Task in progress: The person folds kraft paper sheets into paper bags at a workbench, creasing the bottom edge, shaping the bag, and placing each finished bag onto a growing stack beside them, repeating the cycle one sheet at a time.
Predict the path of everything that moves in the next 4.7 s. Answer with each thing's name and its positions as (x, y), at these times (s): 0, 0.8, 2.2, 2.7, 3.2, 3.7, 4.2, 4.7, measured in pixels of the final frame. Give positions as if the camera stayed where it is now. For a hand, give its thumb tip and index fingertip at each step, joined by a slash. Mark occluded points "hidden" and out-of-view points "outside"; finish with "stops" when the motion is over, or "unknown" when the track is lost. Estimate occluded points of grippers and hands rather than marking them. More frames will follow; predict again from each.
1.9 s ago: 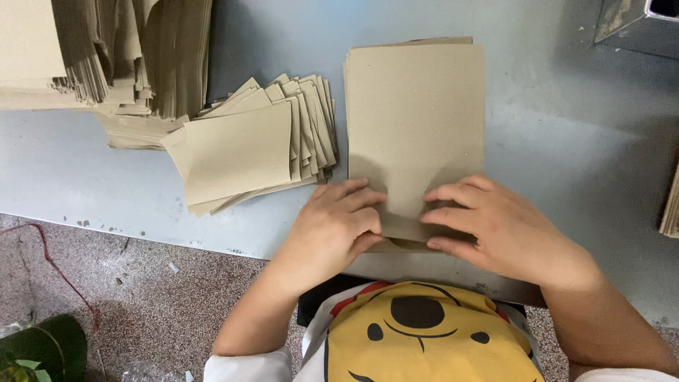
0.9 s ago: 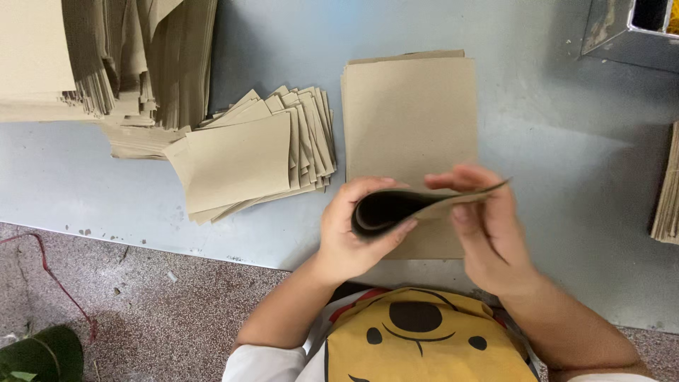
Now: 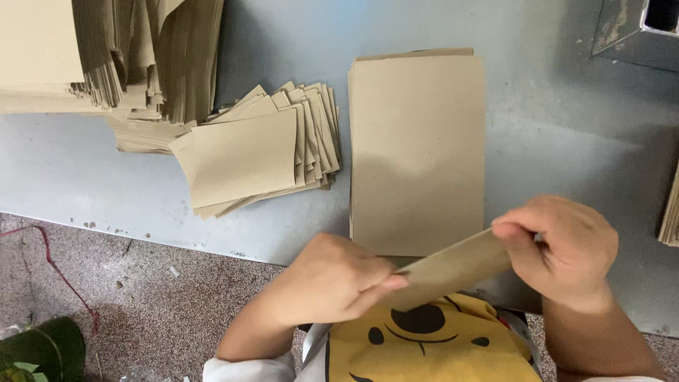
kraft paper sheets: (451, 267) (250, 153) stops
kraft paper sheets: (418, 156) (418, 156) (418, 156) (420, 153) (418, 152) (418, 148) (447, 220) (428, 220)
left hand: (398, 284)/(382, 278) (250, 212)/(254, 186) (361, 265)/(369, 234) (359, 261)/(359, 230) (357, 250)/(366, 238) (376, 234)/(382, 213) (410, 239)/(405, 208) (388, 224)/(381, 217)
right hand: (501, 214)/(515, 219) (418, 264)/(418, 231) (421, 262)/(414, 226) (422, 262)/(415, 226) (423, 258)/(414, 227) (414, 258)/(409, 219) (473, 216)/(520, 153) (471, 209)/(464, 189)

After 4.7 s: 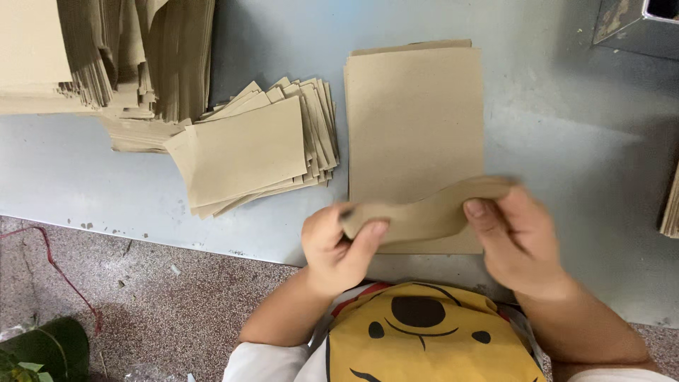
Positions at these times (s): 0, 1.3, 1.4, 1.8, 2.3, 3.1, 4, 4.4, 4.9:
kraft paper sheets: (426, 215) (246, 156) (246, 156) (246, 156) (246, 156) (246, 156) (246, 156) (246, 156) hidden
kraft paper sheets: (416, 151) (416, 151) (416, 151) (415, 149) (415, 147) (438, 214) (433, 247) (458, 258) (251, 140)
left hand: (386, 221)/(379, 213) (277, 219)/(275, 190) (345, 247)/(338, 219) (379, 262)/(382, 233) (376, 232)/(383, 214) (403, 228)/(413, 206) (413, 245)/(412, 230) (400, 269)/(396, 264) (197, 212)/(206, 167)
right hand: (470, 203)/(463, 184) (428, 248)/(422, 227) (429, 241)/(425, 226) (419, 257)/(420, 220) (414, 251)/(411, 214) (470, 212)/(478, 186) (471, 226)/(498, 185) (519, 201)/(522, 204) (417, 264)/(418, 222)

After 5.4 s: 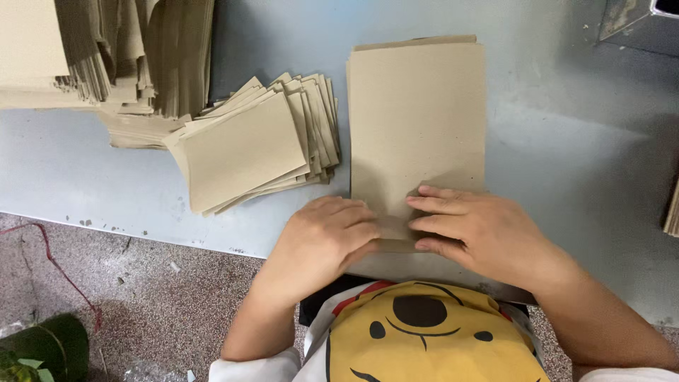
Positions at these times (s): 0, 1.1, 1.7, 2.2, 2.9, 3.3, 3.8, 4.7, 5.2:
kraft paper sheets: (418, 144) (446, 224) (433, 228) (463, 264) (244, 146) (235, 144) stops
kraft paper sheets: hidden (418, 148) (418, 148) (418, 148) (418, 148) (418, 148) (418, 148) (418, 145) (380, 153)
left hand: (372, 247)/(370, 231) (406, 251)/(428, 215) (404, 242)/(408, 228) (420, 277)/(396, 282) (197, 199)/(204, 171) (364, 255)/(369, 222) (374, 261)/(383, 228) (370, 258)/(375, 224) (394, 246)/(309, 142)
right hand: (419, 250)/(417, 226) (494, 215)/(528, 153) (498, 208)/(537, 173) (495, 220)/(505, 222) (416, 259)/(413, 222) (417, 253)/(415, 226) (417, 265)/(409, 224) (418, 250)/(412, 222) (437, 253)/(431, 236)

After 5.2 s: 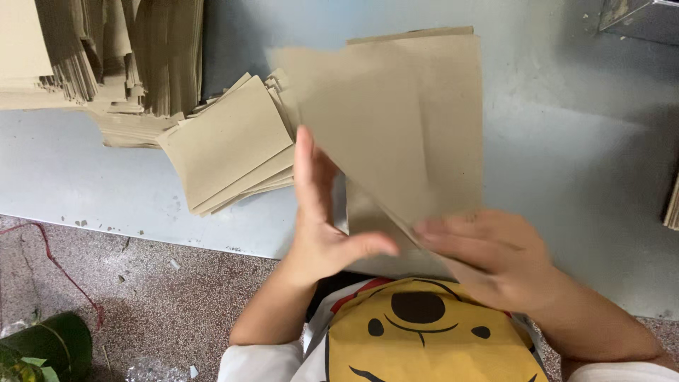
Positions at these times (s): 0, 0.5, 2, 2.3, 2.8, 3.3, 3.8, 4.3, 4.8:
kraft paper sheets: (377, 149) (438, 201) (441, 268) (309, 211) (236, 146) stops
kraft paper sheets: hidden (412, 144) (412, 144) (412, 144) (412, 139) (412, 141) (415, 138) (413, 215) (424, 203)
left hand: (391, 243)/(303, 140) (406, 223)/(395, 183) (403, 278)/(411, 247) (279, 232)/(269, 221) (307, 204)/(299, 183) (372, 253)/(376, 230) (382, 236)/(384, 219) (404, 234)/(394, 214) (393, 227)/(375, 188)
right hand: (435, 249)/(429, 233) (464, 208)/(524, 132) (469, 252)/(487, 239) (420, 253)/(423, 204) (415, 246)/(415, 224) (415, 252)/(415, 225) (412, 251)/(408, 229) (480, 210)/(510, 151) (465, 199)/(462, 173)

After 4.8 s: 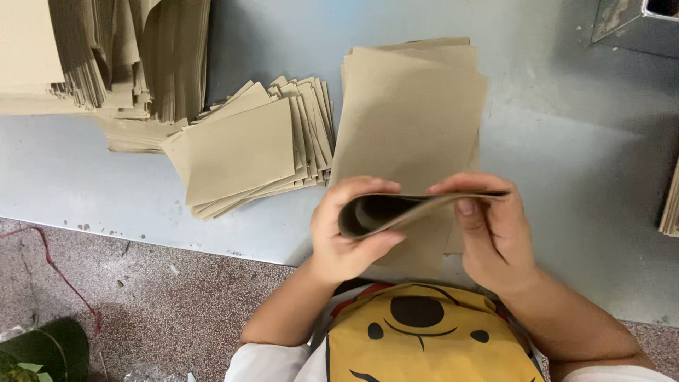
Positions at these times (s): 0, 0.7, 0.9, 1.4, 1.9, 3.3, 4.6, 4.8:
kraft paper sheets: (422, 208) (433, 278) (441, 293) (251, 123) (242, 149) stops
kraft paper sheets: (405, 164) (405, 164) (405, 164) (398, 174) (406, 147) stops
left hand: (393, 232)/(375, 194) (440, 292)/(428, 277) (431, 308)/(425, 298) (187, 205)/(202, 173) (363, 269)/(365, 246) (365, 255)/(371, 240) (356, 249)/(373, 228) (369, 238)/(377, 220)
right hand: (463, 204)/(460, 179) (440, 291)/(444, 264) (474, 294)/(473, 274) (387, 291)/(387, 233) (439, 248)/(414, 219) (426, 254)/(415, 220) (425, 257)/(416, 219) (405, 266)/(410, 210)

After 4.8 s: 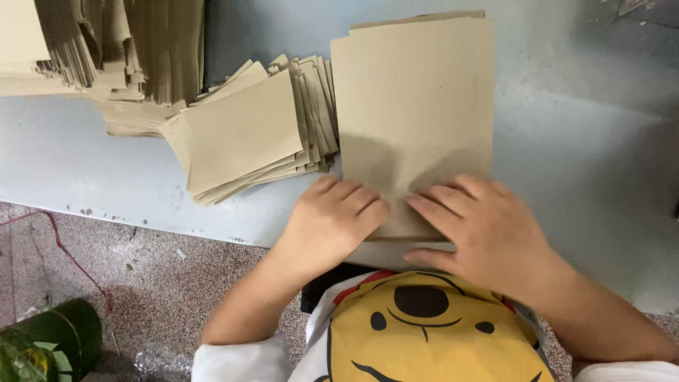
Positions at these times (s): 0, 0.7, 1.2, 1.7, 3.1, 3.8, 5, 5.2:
kraft paper sheets: (410, 131) (429, 196) (427, 203) (472, 266) (237, 139) stops
left hand: (374, 225)/(382, 207) (412, 220)/(416, 175) (382, 202)/(377, 193) (402, 272)/(384, 266) (382, 248)/(390, 214) (383, 229)/(369, 215) (368, 228)/(372, 211) (369, 225)/(368, 216)
right hand: (410, 253)/(416, 197) (462, 196)/(460, 156) (471, 209)/(478, 179) (521, 205)/(529, 202) (435, 247)/(421, 207) (434, 243)/(420, 206) (408, 232)/(406, 205) (403, 247)/(406, 204)

